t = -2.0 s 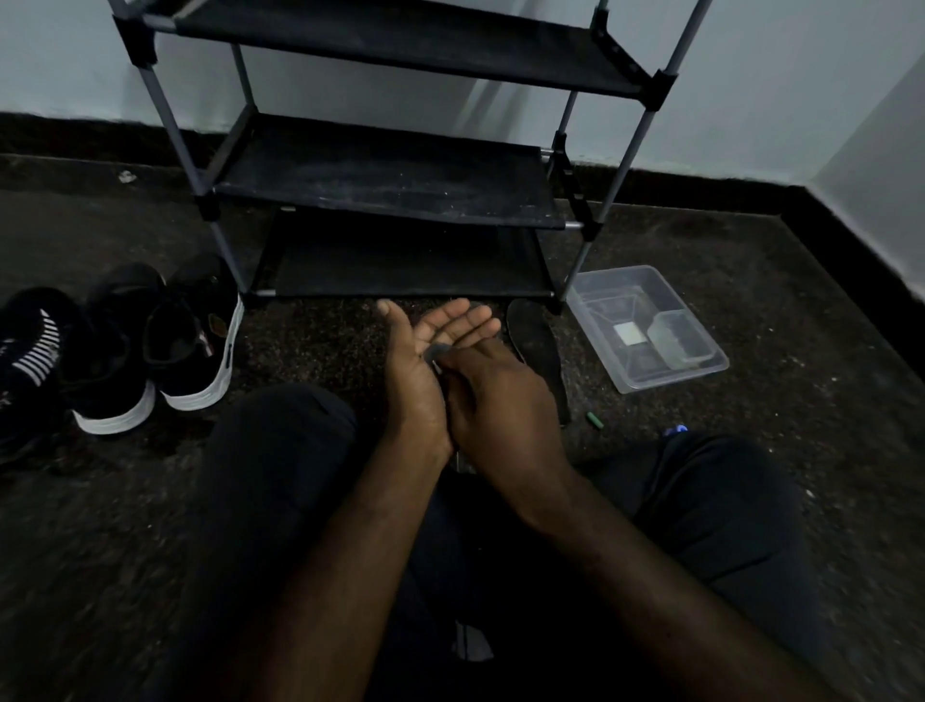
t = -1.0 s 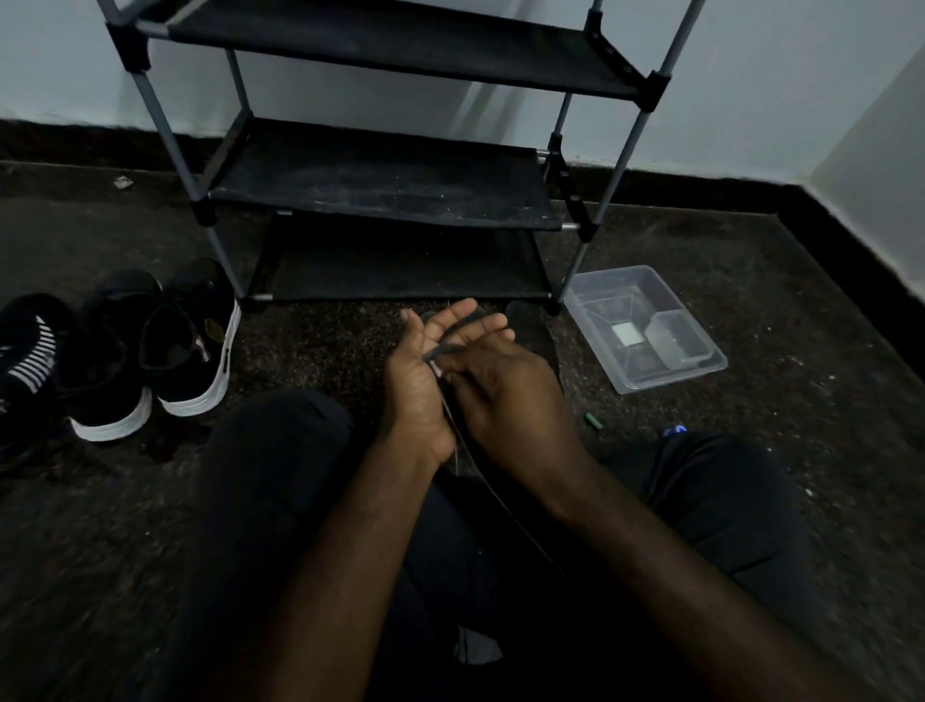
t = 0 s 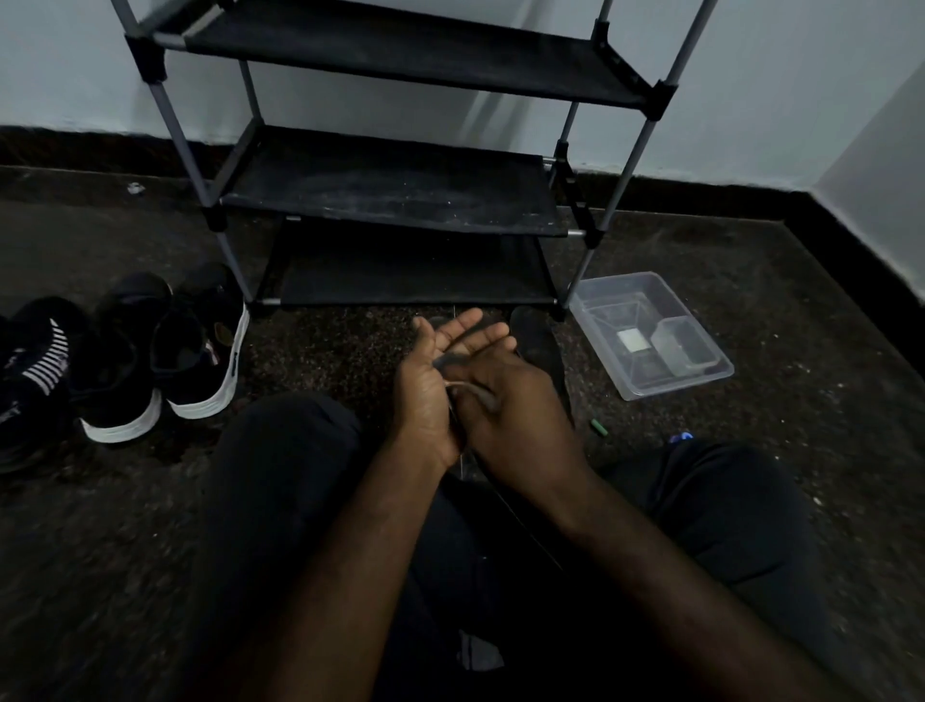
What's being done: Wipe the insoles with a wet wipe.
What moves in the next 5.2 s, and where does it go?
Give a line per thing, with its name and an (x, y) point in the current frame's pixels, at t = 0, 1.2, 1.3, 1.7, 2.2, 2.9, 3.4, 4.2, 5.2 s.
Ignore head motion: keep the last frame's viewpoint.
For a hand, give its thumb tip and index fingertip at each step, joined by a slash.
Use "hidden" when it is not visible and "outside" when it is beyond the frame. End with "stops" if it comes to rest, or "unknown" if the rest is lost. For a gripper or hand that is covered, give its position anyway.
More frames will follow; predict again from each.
plain black insole: (494, 482) (502, 476) (499, 479) (509, 476) (502, 479) (507, 469) (504, 456) (487, 444) (501, 468)
white wet wipe: (451, 384) (448, 369) (450, 367) (459, 359) (476, 367) (504, 382) (508, 354) (476, 361) (442, 352)
left hand: (422, 316)/(481, 325) (412, 315)/(485, 320) (405, 314)/(480, 318) (413, 314)/(488, 321) (400, 315)/(481, 320) (401, 309)/(478, 315) (406, 308)/(478, 311) (453, 304)/(487, 314) (407, 314)/(485, 314)
right hand: (461, 388)/(434, 365) (464, 371)/(442, 359) (450, 383)/(424, 367) (471, 359)/(451, 350) (449, 382)/(423, 362) (497, 361)/(478, 347) (507, 349)/(494, 354) (481, 366)/(464, 351) (454, 351)/(436, 347)

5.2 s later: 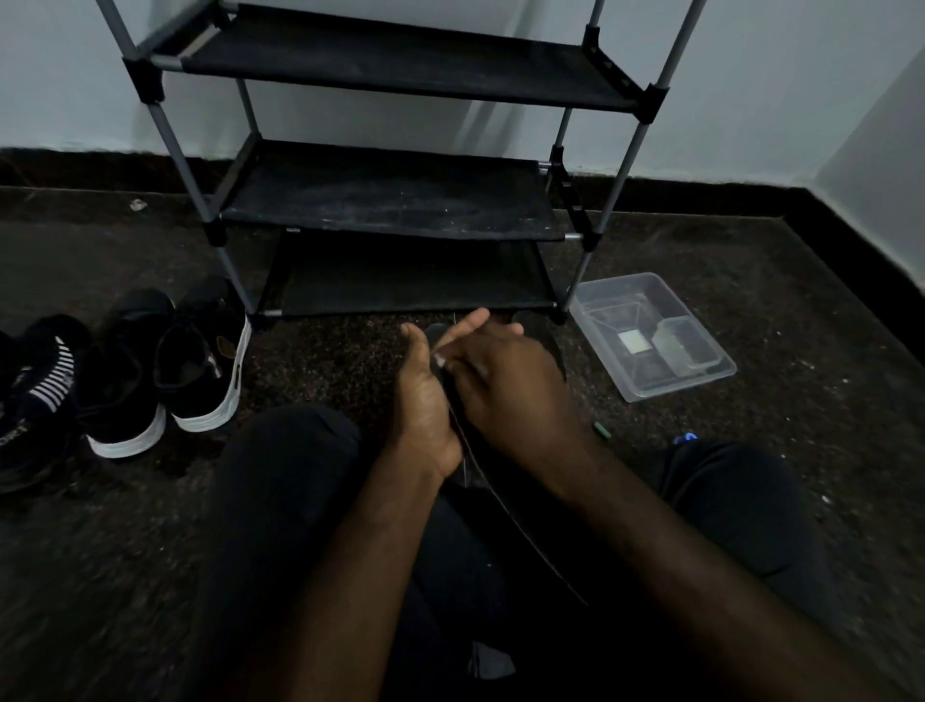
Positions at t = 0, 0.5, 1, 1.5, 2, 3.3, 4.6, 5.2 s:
plain black insole: (503, 475) (501, 465) (487, 479) (509, 468) (499, 472) (504, 480) (484, 453) (481, 399)
white wet wipe: (441, 360) (464, 367) (442, 390) (477, 383) (448, 377) (441, 379) (452, 401) (473, 361)
left hand: (405, 324)/(484, 321) (398, 323)/(475, 320) (420, 313)/(474, 321) (420, 316)/(480, 323) (427, 327)/(482, 327) (405, 325)/(469, 330) (390, 315)/(439, 309) (424, 321)/(501, 333)
right hand: (453, 359)/(435, 356) (473, 365)/(459, 360) (452, 393)/(430, 378) (479, 368)/(470, 370) (461, 376)/(451, 367) (448, 384)/(433, 376) (457, 398)/(448, 394) (471, 359)/(466, 355)

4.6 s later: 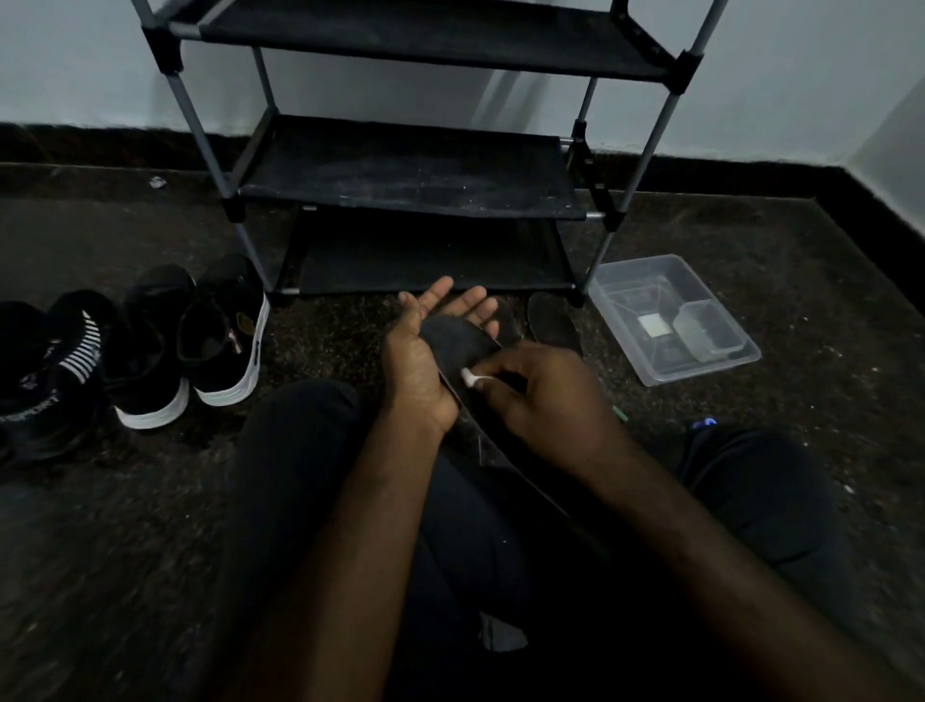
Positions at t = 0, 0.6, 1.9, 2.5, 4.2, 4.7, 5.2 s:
plain black insole: (502, 431) (500, 377) (457, 316) (420, 318) (361, 348) stops
black insole with white squiggles: hidden hidden hidden hidden (460, 365) (460, 366) (481, 349)
white wet wipe: (471, 378) (492, 339) (444, 320) (485, 346) (498, 374) (497, 378) (515, 361)
left hand: (409, 291)/(458, 286) (444, 297)/(522, 311) (407, 291)/(484, 297) (379, 251)/(433, 274) (438, 343)/(425, 349) (455, 375)/(446, 382) (467, 358)/(470, 357)
right hand: (476, 375)/(467, 371) (490, 336)/(485, 333) (449, 318)/(440, 321) (473, 324)/(465, 324) (482, 382)/(485, 380) (486, 387)/(484, 383) (501, 371)/(497, 360)

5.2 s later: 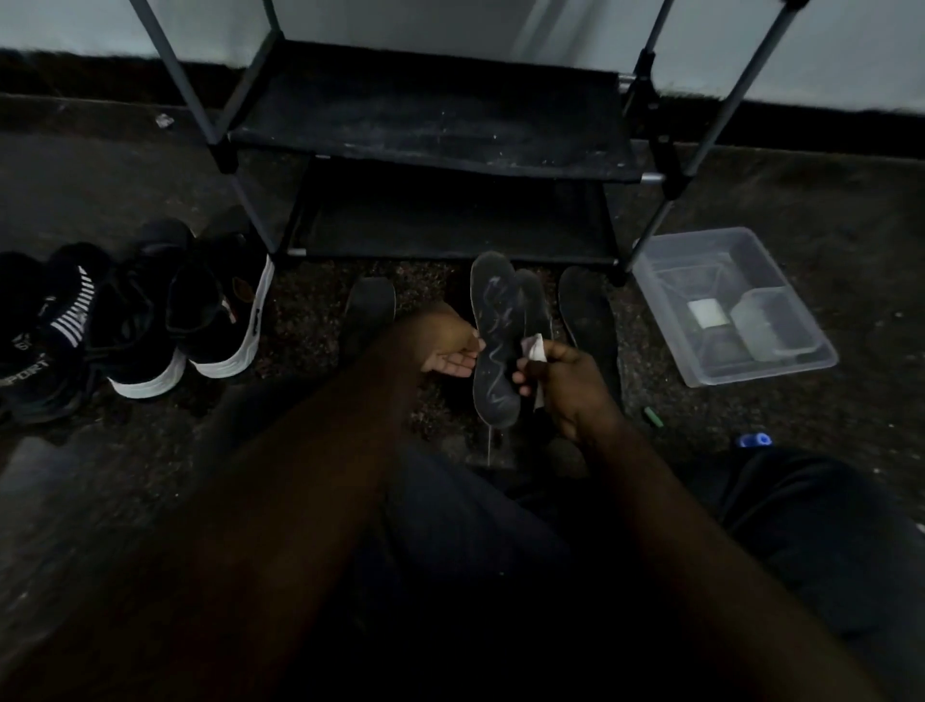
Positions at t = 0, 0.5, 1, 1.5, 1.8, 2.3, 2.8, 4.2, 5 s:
black insole with white squiggles: (497, 340) (501, 305) (457, 306) (451, 298) (449, 281) (450, 274) (445, 280) (439, 287) (452, 290)
white wet wipe: (536, 355) (583, 319) (592, 318) (536, 393) (489, 426) (524, 385) (474, 418) (466, 400) (518, 367)
left hand: (481, 345)/(484, 345) (507, 325)/(546, 321) (443, 283)/(528, 306) (422, 279)/(521, 297) (417, 280)/(514, 293) (425, 278)/(523, 293) (421, 274)/(520, 295) (429, 284)/(524, 301) (435, 285)/(525, 306)
right hand: (519, 365)/(515, 351) (555, 331)/(546, 307) (562, 329)/(557, 296) (533, 394)/(525, 378) (487, 434)/(475, 419) (521, 379)/(521, 386) (468, 422)/(465, 424) (474, 406)/(466, 402) (521, 368)/(519, 369)

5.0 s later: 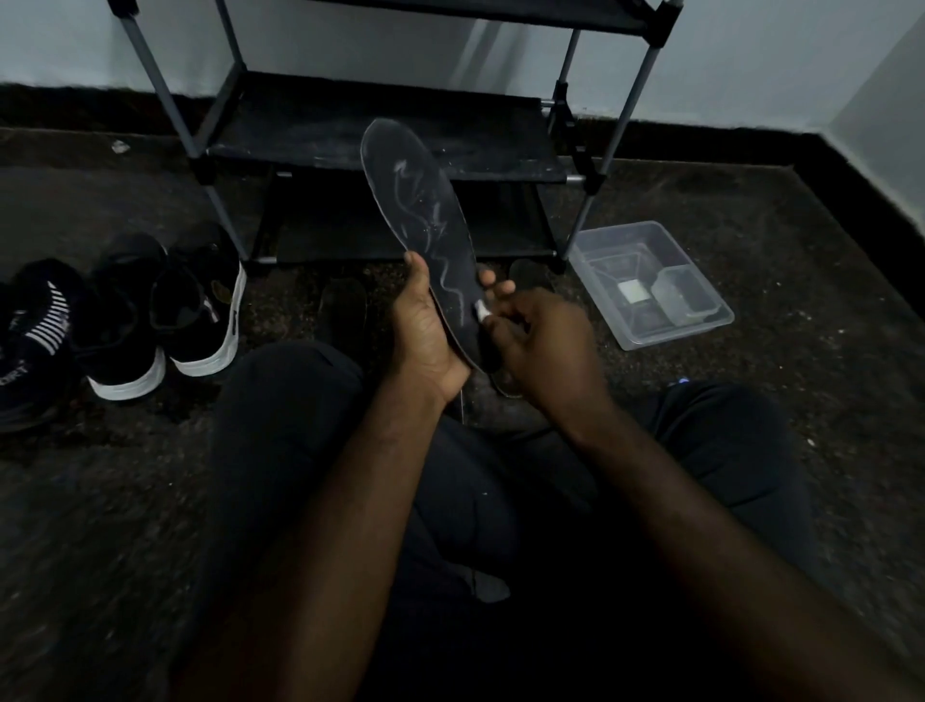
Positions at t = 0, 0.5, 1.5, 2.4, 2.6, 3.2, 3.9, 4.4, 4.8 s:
black insole with white squiggles: (431, 243) (431, 245) (436, 238) (433, 232) (446, 233) (430, 240) (420, 263) (449, 269) (451, 274)
white wet wipe: (483, 311) (460, 318) (491, 307) (454, 337) (508, 303) (454, 326) (449, 342) (485, 314) (493, 312)
left hand: (413, 250)/(484, 262) (418, 256)/(486, 265) (418, 254)/(491, 261) (418, 251)/(492, 266) (439, 248)/(503, 260) (437, 244)/(493, 254) (405, 237)/(495, 277) (402, 239)/(502, 262) (410, 239)/(507, 278)
right hand: (486, 311)/(484, 315) (470, 325)/(463, 329) (502, 313)/(495, 302) (455, 341)/(454, 350) (505, 297)/(506, 301) (458, 328)/(459, 326) (454, 342)/(451, 345) (488, 317)/(486, 323) (494, 314)/(495, 319)

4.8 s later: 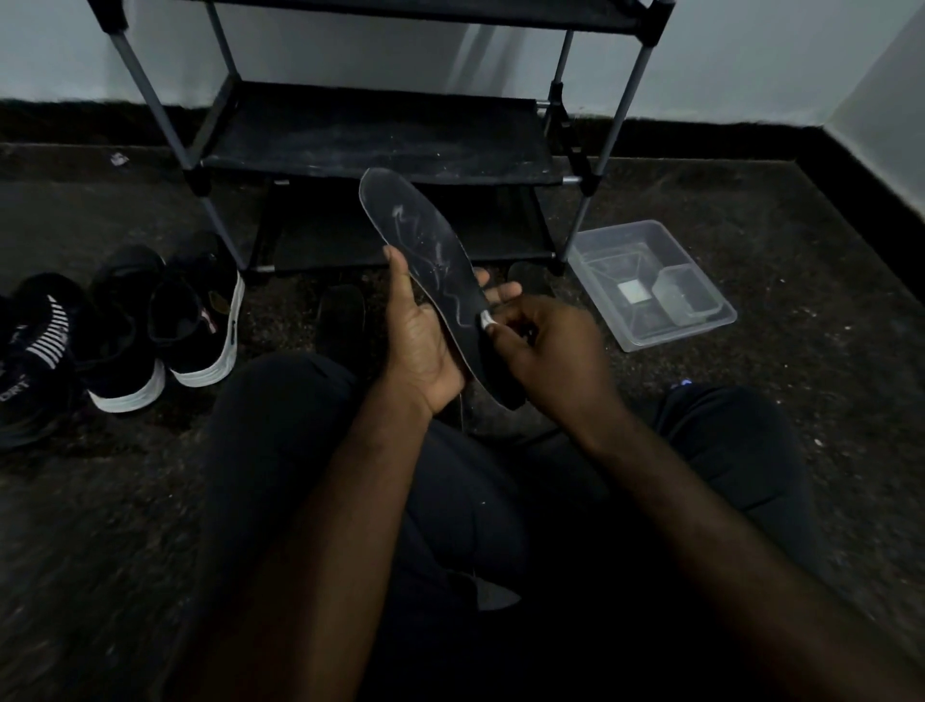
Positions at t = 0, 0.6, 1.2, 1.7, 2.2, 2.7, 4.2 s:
white wet wipe: (487, 320) (454, 343) (480, 318) (439, 336) (470, 315) (472, 313) (444, 349)
left hand: (401, 248)/(502, 284) (403, 246)/(504, 279) (403, 251)/(504, 284) (398, 257)/(497, 283) (402, 254)/(498, 280) (406, 256)/(501, 279) (388, 255)/(484, 270)
right hand: (488, 321)/(489, 326) (459, 346)/(454, 349) (483, 317)/(481, 324) (450, 341)/(443, 345) (474, 317)/(473, 320) (476, 315)/(473, 321) (451, 357)/(444, 359)

